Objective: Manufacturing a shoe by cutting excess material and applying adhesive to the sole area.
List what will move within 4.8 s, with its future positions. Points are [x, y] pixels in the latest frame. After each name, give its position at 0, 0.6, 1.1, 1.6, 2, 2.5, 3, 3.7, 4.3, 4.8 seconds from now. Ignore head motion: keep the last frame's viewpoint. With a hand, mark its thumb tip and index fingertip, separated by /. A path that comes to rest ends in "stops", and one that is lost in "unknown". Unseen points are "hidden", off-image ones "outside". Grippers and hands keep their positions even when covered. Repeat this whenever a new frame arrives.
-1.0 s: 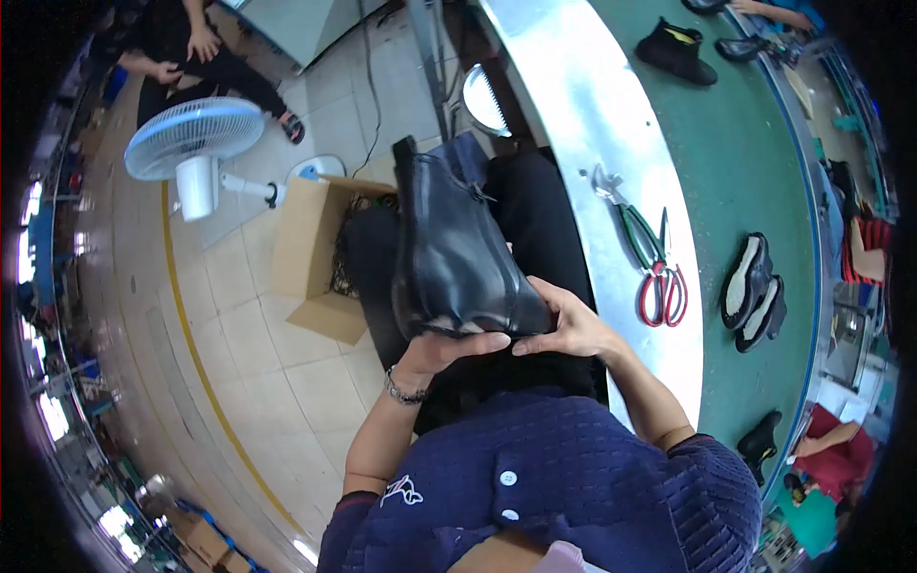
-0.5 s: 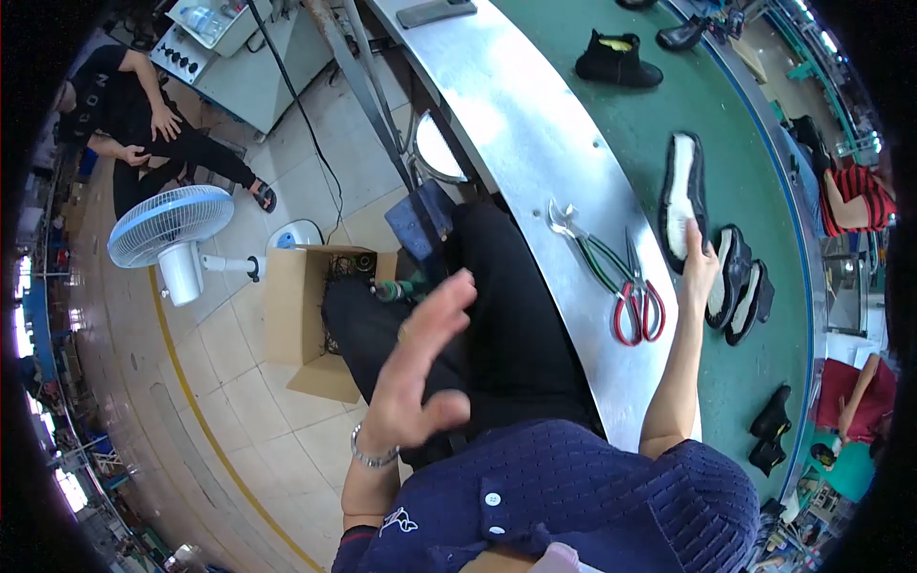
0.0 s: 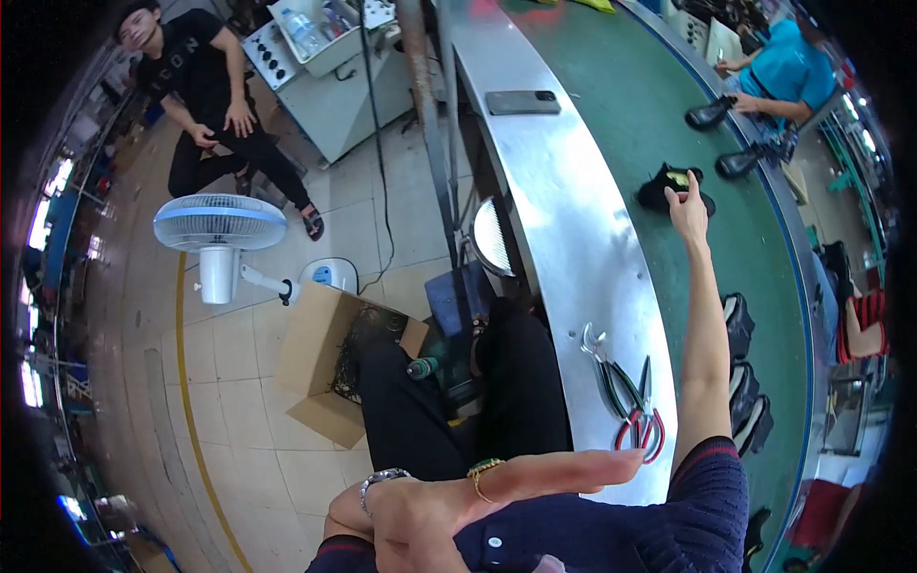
black leather boot with white insole: [671, 192] [680, 263] [460, 473] [439, 425] [402, 446] [395, 435] [351, 417] [348, 419] [354, 423] [364, 429]
green-handled lasting pliers: [609, 370] [609, 370] [607, 364] [605, 358] [603, 353] [470, 410] [448, 401] [452, 399] [453, 394] [423, 376]
black zip tie: hidden hidden hidden hidden [379, 420] [410, 402] [411, 405] [407, 403] [411, 403] [417, 400]
left hand: outside outside [476, 475]/[449, 372] [453, 472]/[417, 386] [377, 436]/[397, 424] [409, 406]/[382, 371] [395, 378]/[390, 356] [393, 375]/[393, 357] [391, 383]/[394, 360] [395, 385]/[400, 358]
right hand: [666, 191]/[685, 176] [719, 212]/[719, 226] [475, 373]/[507, 395] [487, 354]/[482, 339] [604, 370]/[614, 344] [487, 436]/[469, 378] [448, 422]/[447, 371] [461, 426]/[452, 365] [457, 418]/[451, 363] [447, 392]/[423, 329]

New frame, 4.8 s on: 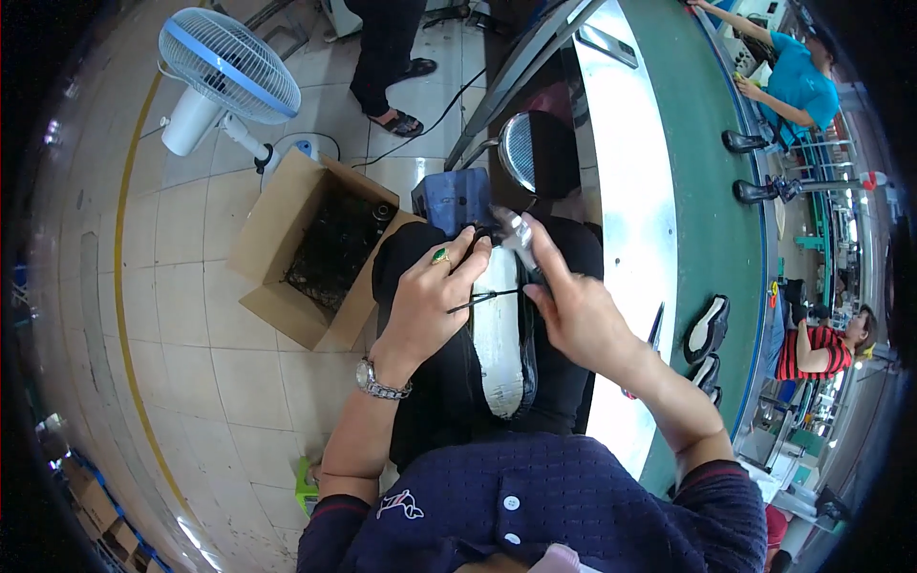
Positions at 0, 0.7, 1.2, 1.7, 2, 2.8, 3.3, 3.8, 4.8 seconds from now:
black leather boot with white insole: [502, 324] [495, 324] [482, 330] [500, 313] [519, 279] [493, 315] [490, 327] [480, 311] [477, 318]
green-handled lasting pliers: [530, 265] [531, 264] [525, 269] [632, 250] [633, 263] [634, 284] stops
red-handled scissors: [652, 344] [652, 344] [652, 344] hidden hidden [639, 359] [554, 392] [536, 369] [639, 357]
black zip tie: [490, 295] [486, 291] [475, 296] [488, 281] [508, 261] [471, 279] [487, 298] [483, 283] hidden
left hand: [460, 274]/[482, 241] [456, 274]/[482, 240] [455, 270]/[465, 248] [480, 272]/[499, 223] [498, 253]/[519, 227] [460, 257]/[452, 218] [474, 304]/[467, 293] [467, 300]/[471, 293] [399, 275]/[373, 235]
right hand: [545, 289]/[549, 211] [541, 289]/[545, 218] [535, 298]/[535, 218] [614, 266]/[631, 223] [517, 172]/[516, 144] [640, 366]/[637, 362] [590, 413]/[532, 415] [534, 383]/[532, 416] [628, 371]/[649, 357]

